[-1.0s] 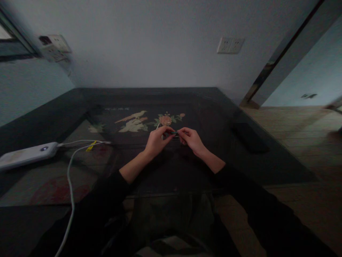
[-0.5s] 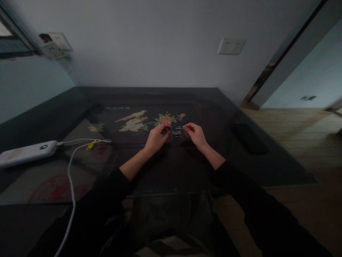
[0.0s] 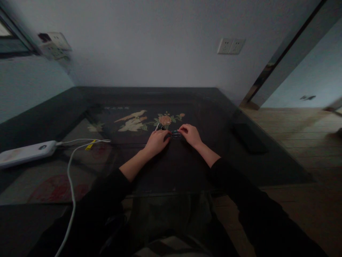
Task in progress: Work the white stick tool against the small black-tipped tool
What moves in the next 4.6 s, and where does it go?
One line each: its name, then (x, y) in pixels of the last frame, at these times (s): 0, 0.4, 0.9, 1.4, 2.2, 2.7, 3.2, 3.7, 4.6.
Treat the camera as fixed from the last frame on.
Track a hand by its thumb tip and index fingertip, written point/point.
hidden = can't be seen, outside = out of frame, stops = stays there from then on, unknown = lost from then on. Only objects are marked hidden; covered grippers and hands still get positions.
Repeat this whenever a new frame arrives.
right hand: (178, 130)/(179, 132) (178, 131)/(178, 132) (178, 131)/(177, 132) (177, 134)/(178, 135) (177, 134)/(177, 135) (173, 143)/(175, 134) stops

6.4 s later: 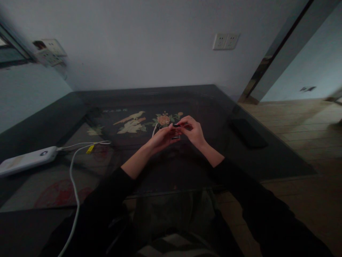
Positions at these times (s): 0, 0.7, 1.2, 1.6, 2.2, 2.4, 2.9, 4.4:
silver and black razor handle: (160, 141) (160, 141) (163, 131) (165, 125) (181, 131) (180, 129) (177, 131) (175, 132)
black razor blade cartridge: (176, 126) (154, 121) (151, 117) (153, 118) (168, 129) stops
left hand: (173, 124)/(179, 130) (154, 121)/(153, 119) (152, 120)/(152, 117) (154, 122)/(153, 117) (169, 137)/(168, 124) stops
right hand: (176, 126)/(177, 126) (162, 135)/(165, 138) unknown

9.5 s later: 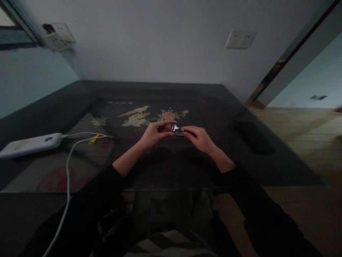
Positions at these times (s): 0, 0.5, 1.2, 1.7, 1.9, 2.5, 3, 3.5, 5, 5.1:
silver and black razor handle: (182, 130) (182, 130) (182, 130) (182, 130) (183, 131) (198, 121) (198, 126) (195, 127) hidden hidden
black razor blade cartridge: (173, 128) (173, 128) (172, 128) (173, 128) (173, 126) (189, 115) (193, 122) stops
left hand: (173, 135)/(175, 122) (174, 136)/(175, 124) (173, 136)/(175, 124) (174, 134)/(174, 125) (174, 132)/(173, 125) (172, 132)/(173, 130) (174, 137)/(176, 135) stops
right hand: (183, 133)/(177, 130) (183, 133)/(177, 131) (183, 133)/(178, 131) (182, 133)/(178, 130) (181, 134)/(179, 130) (194, 122)/(193, 121) (197, 126)/(199, 124) (195, 129)/(196, 127) (179, 139)/(180, 132) (179, 140)/(180, 133)

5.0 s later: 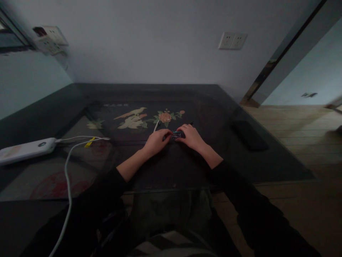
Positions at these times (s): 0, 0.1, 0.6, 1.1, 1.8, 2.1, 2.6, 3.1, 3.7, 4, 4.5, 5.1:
left hand: (170, 136)/(173, 136) (170, 136)/(173, 136) (170, 140)/(174, 137) (171, 140)/(174, 137) (170, 139)/(171, 137) (173, 137)/(172, 135) (177, 138)/(175, 136) (172, 137)/(173, 131) (171, 137)/(172, 134) (173, 142)/(174, 133) (173, 145)/(174, 136) (174, 145)/(175, 136)
right hand: (176, 139)/(177, 133) (176, 141)/(177, 134) (175, 145)/(175, 137) (174, 136)/(175, 137) (173, 135)/(175, 137) (176, 130)/(175, 132) (176, 135)/(177, 134) (175, 136)/(177, 136) (174, 133)/(176, 135) (175, 135)/(177, 137) stops

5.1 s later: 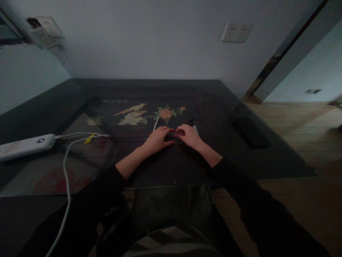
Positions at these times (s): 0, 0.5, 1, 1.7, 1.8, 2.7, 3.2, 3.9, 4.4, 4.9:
white toothbrush-like stick: (156, 124) (156, 124) (156, 124) (156, 124) (156, 124) (153, 131) (155, 131) (179, 130) (186, 129) (186, 129)
small clear razor cartridge case: (174, 137) (174, 137) (174, 137) (175, 134) (175, 133) (194, 120) (206, 126) stops
left hand: (174, 142)/(175, 133) (174, 142)/(175, 133) (174, 142)/(175, 133) (173, 141)/(173, 131) (172, 140)/(173, 131) (162, 126)/(162, 124) (157, 130)/(156, 127) (176, 129)/(177, 129) (184, 127)/(182, 127) (184, 127)/(183, 127)
right hand: (175, 135)/(176, 136) (174, 135)/(176, 134) (174, 135)/(176, 134) (174, 137)/(174, 131) (173, 140)/(173, 131) (191, 125)/(191, 118) (204, 132)/(202, 124) stops

